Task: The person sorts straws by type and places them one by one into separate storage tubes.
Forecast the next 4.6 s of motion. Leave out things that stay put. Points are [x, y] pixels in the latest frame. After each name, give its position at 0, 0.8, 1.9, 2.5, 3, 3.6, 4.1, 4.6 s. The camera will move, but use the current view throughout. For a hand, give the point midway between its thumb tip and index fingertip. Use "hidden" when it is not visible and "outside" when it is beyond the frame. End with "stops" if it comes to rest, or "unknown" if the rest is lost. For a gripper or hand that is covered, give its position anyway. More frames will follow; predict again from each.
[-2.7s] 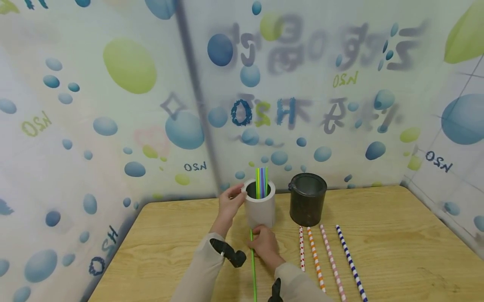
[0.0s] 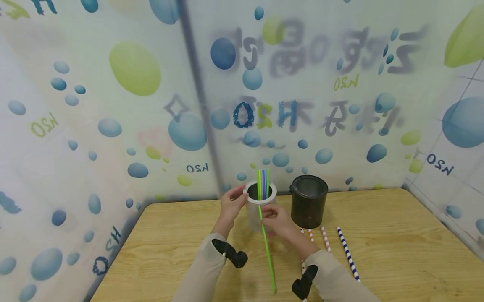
green plastic straw: [268, 249] [276, 207] [272, 165] [272, 177] [271, 183] [268, 184] [269, 184] hidden
left hand: [242, 190] [242, 190] [242, 190] [242, 190] [242, 190] [242, 190] [237, 187] [259, 175]
right hand: [257, 216] [269, 177] [270, 139] [269, 164] [268, 177] [266, 181] [275, 181] [302, 186]

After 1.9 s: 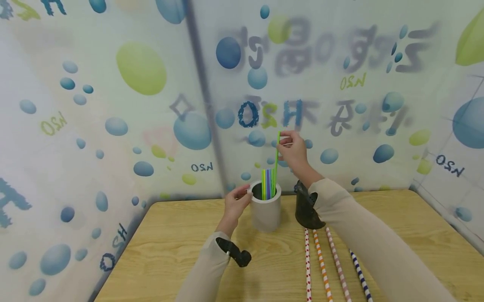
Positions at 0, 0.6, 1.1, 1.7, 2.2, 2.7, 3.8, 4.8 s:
green plastic straw: [277, 164] [276, 177] [275, 182] [273, 184] [273, 183] hidden hidden hidden
left hand: [246, 190] [246, 190] [246, 190] [246, 189] [242, 187] [264, 174] [301, 185] [299, 186]
right hand: [274, 139] [273, 164] [272, 177] [270, 180] [279, 180] [307, 186] [346, 214] [343, 233]

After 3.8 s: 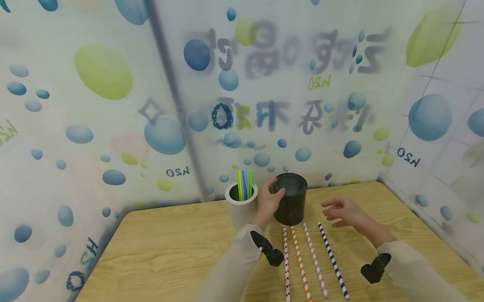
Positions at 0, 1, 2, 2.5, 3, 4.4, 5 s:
blue and white striped straw: [333, 259] [333, 259] [328, 257] [331, 238] [310, 182] [282, 175] [281, 178]
right hand: [319, 209] [318, 228] [319, 231] [320, 208] [309, 153] [281, 165] [279, 171]

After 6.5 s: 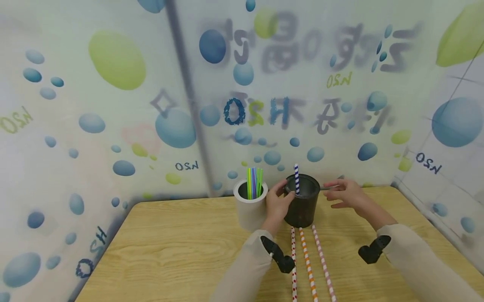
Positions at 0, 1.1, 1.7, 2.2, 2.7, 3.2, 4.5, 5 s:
pink and white striped straw: [324, 263] [324, 263] [324, 263] [325, 263] [327, 263] [333, 262] [332, 204] [321, 182]
right hand: [320, 190] [314, 229] [310, 230] [309, 231] [311, 232] [314, 230] [322, 169] [315, 149]

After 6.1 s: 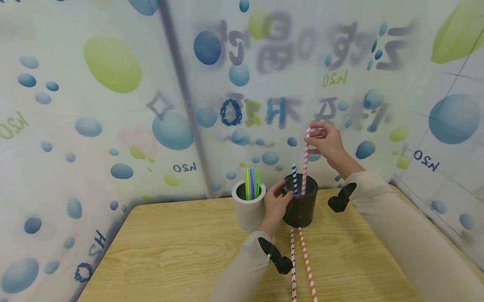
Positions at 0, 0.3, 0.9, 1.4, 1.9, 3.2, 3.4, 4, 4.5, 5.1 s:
pink and white striped straw: [306, 162] [304, 169] [302, 179] [298, 180] stops
right hand: [303, 132] [300, 144] [296, 163] [293, 167] [293, 167] [312, 196] [313, 206] [303, 230] [297, 231] [296, 233]

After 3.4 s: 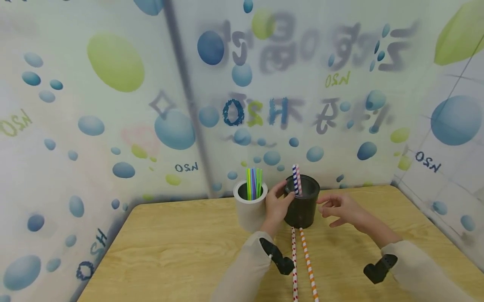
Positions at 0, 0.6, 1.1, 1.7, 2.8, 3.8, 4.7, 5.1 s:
orange and white striped straw: [309, 265] [309, 265] [309, 265] [309, 266] [312, 266] [319, 256] [322, 211] [318, 188]
right hand: [315, 206] [304, 230] [299, 231] [297, 233] [298, 235] [302, 218] [308, 176] [304, 155]

